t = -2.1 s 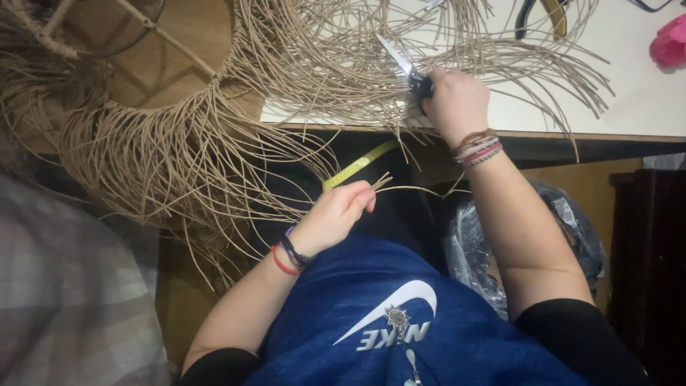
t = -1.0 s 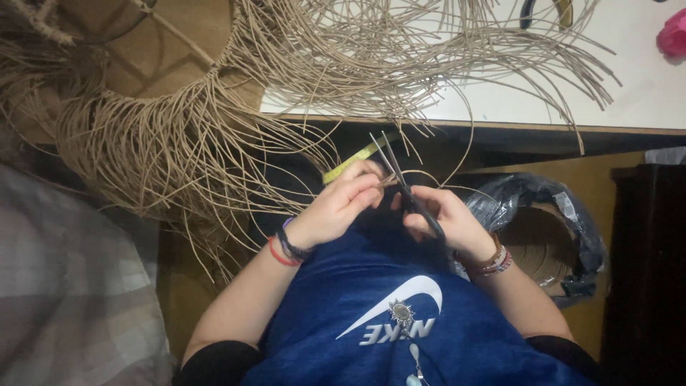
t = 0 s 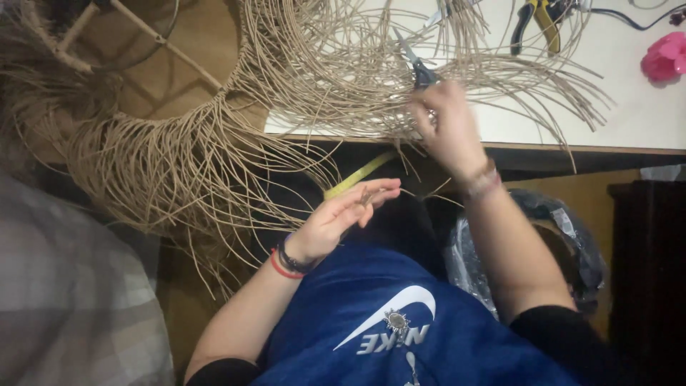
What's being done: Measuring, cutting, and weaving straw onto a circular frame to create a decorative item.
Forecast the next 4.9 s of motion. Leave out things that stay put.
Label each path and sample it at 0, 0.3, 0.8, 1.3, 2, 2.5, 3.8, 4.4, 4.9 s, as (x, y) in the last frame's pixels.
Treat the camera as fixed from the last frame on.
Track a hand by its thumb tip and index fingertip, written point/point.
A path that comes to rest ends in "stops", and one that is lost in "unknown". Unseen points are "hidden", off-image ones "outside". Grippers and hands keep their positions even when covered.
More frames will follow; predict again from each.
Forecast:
yellow measuring tape: (357, 176) (357, 176) (357, 176) (357, 176) (357, 176) (357, 176) (374, 232) (359, 233) (350, 211)
thick bundle of cut straw strands: (370, 196) (371, 211) (318, 176) (322, 137) (428, 50) (428, 50) hidden hidden hidden
thin bunch of straw strands: hidden hidden hidden hidden hidden hidden (393, 185) (357, 222) (355, 204)
left hand: (364, 206)/(392, 206) (372, 172)/(396, 166) (339, 198)/(346, 212) outside (373, 99)/(383, 95) (394, 117)/(403, 100) (350, 234)/(350, 234) (355, 230)/(353, 215) (310, 189)/(312, 183)
right hand: (412, 108)/(410, 103) (350, 262)/(354, 254) (483, 128)/(444, 139) (455, 191)/(443, 172) (485, 54)/(528, 1) (481, 150)/(500, 126) (410, 205)/(400, 197) (372, 236)/(378, 235) (403, 211)/(393, 215)

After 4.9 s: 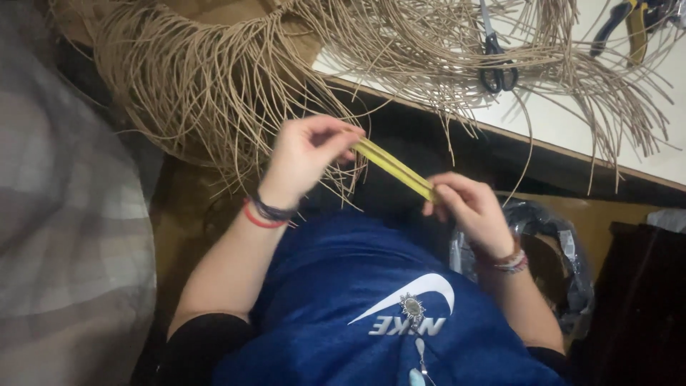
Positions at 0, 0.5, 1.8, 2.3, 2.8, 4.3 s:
yellow measuring tape: (392, 169) (367, 167) (399, 196) (378, 179) (334, 168) (361, 190)
thin bunch of straw strands: (394, 165) (418, 200) (384, 210) (399, 178) (424, 202) (383, 192)
left hand: (355, 137)/(358, 131) (295, 121)/(272, 98) (389, 175)/(387, 157) (345, 165)/(336, 165) (427, 207)/(416, 197) (328, 182)/(320, 178)
right hand: (438, 186)/(426, 188) (442, 206)/(440, 208) (430, 207)/(430, 207) (469, 202)/(464, 203) (423, 205)/(423, 206) (461, 211)/(456, 211)

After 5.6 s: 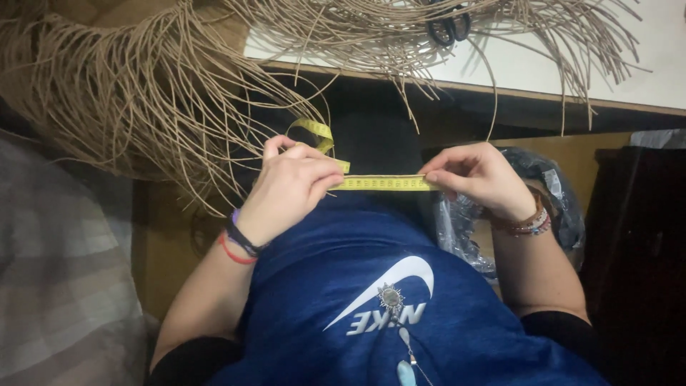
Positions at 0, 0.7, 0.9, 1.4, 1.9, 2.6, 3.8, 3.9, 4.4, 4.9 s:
black-handled scissors: (445, 16) (445, 16) (445, 16) (445, 16) (440, 3) (469, 156) (390, 156) (392, 156) (430, 29) (431, 2)
yellow measuring tape: (354, 178) (350, 177) (367, 179) (303, 153) (303, 153) (303, 153) hidden hidden hidden hidden
thin bunch of straw strands: (377, 175) (377, 173) (388, 179) (400, 155) (398, 137) (388, 128) (381, 140) (380, 145) (390, 124) (386, 118)
left hand: (340, 178)/(341, 175) (335, 179)/(335, 179) (368, 181)/(363, 175) (397, 161)/(393, 163) (382, 143)/(378, 146) (370, 134)/(373, 154) (377, 143)/(378, 165) (378, 153)/(370, 173) (368, 137)/(365, 160) (361, 122)/(367, 147)
right hand: (426, 178)/(420, 176) (424, 176)/(421, 174) (421, 178)/(418, 176) (403, 159)/(406, 158) (438, 33)/(457, 8) (476, 199)/(465, 161) (377, 197)/(385, 175) (380, 198)/(387, 183) (416, 90)/(436, 41) (408, 129)/(395, 150)

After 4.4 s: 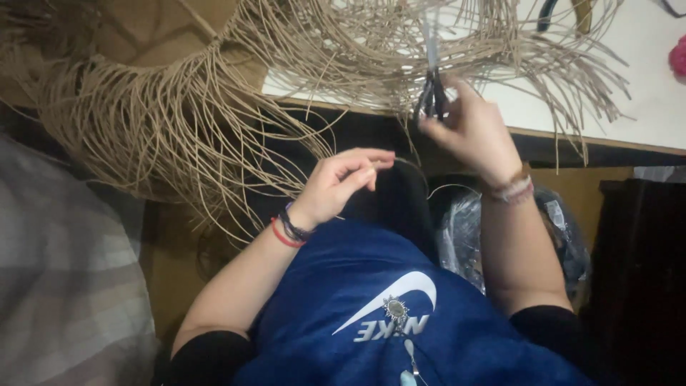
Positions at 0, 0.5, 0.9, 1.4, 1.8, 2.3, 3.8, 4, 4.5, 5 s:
black-handled scissors: (432, 77) (432, 54) stops
thin bunch of straw strands: (394, 160) (391, 153) (383, 174) (380, 171) (350, 169) (412, 215) (398, 204) (370, 189) (386, 210) (360, 206)
left hand: (374, 171)/(372, 191) (368, 158)/(373, 180) (380, 148)/(398, 151) (380, 152)/(393, 165) (256, 120)/(280, 132) (417, 222)/(413, 186) (370, 211)/(369, 215) (288, 194)/(288, 195) (356, 213)/(351, 218) (322, 209)/(321, 209)
right hand: (420, 128)/(437, 85) (411, 163)/(399, 182) (391, 178)/(377, 179) (383, 183)/(363, 181) (437, 196)/(430, 206) (404, 218)/(406, 226) (425, 203)/(434, 209) (460, 192)/(462, 197) (420, 206)/(428, 211) (408, 203)/(414, 207)

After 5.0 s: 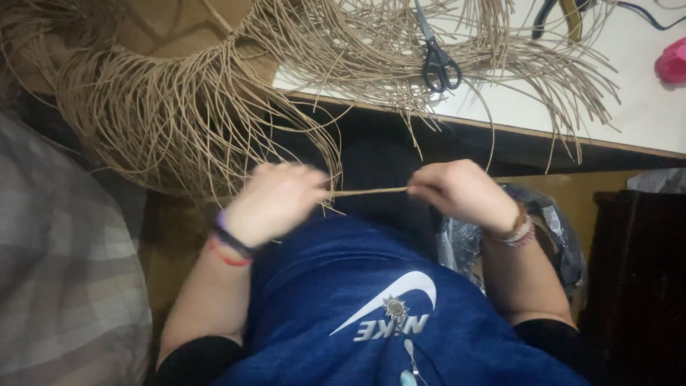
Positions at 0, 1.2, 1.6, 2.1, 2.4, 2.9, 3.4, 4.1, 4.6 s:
black-handled scissors: (434, 50) (434, 179) (406, 179) (407, 172) (436, 60) (432, 56) stops
thin bunch of straw strands: (364, 192) (369, 142) (382, 169) (383, 173) (378, 171) (366, 132) (387, 133) (370, 142) (377, 170)
left hand: (327, 194)/(326, 195) (354, 148)/(357, 158) (376, 174)/(373, 177) (382, 176)/(388, 192) (371, 176)/(376, 192) (361, 133)/(378, 142) (385, 133)/(399, 127) (352, 107)/(367, 103) (289, 141)/(238, 124)
right hand: (411, 189)/(416, 194) (439, 216)/(426, 184) (405, 225)/(392, 191) (402, 210)/(404, 201) (443, 90)/(454, 65) (408, 151)/(396, 163) (387, 151)/(378, 173) (386, 163)/(374, 170) (431, 175)/(424, 182)

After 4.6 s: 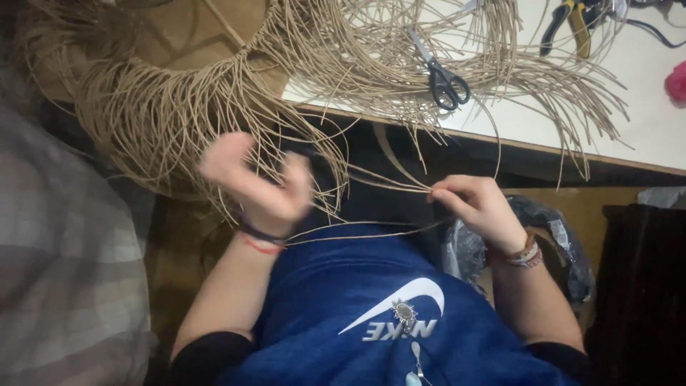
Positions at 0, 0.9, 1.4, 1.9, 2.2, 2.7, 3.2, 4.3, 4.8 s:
black-handled scissors: (437, 71) (437, 71) (437, 71) (437, 71) (437, 71) (437, 71) (437, 71) (457, 174) (408, 196)
thin bunch of straw strands: (381, 182) (406, 201) (382, 180) (390, 185) (385, 201) (385, 188) (396, 196) (367, 153) (392, 189)
left hand: (295, 153)/(246, 138) (406, 229)/(409, 165) (302, 177)/(303, 177) (334, 187)/(330, 191) (381, 219)/(384, 169) (339, 195)/(337, 193) (370, 200)/(369, 198) (356, 157)/(359, 178) (386, 192)/(386, 211)
right hand: (433, 188)/(426, 195) (428, 202)/(430, 201) (465, 191)/(466, 198) (453, 187)/(457, 195) (414, 200)/(417, 204) (439, 189)/(446, 196) (429, 195)/(433, 199) (455, 192)/(443, 159) (409, 246)/(396, 215)

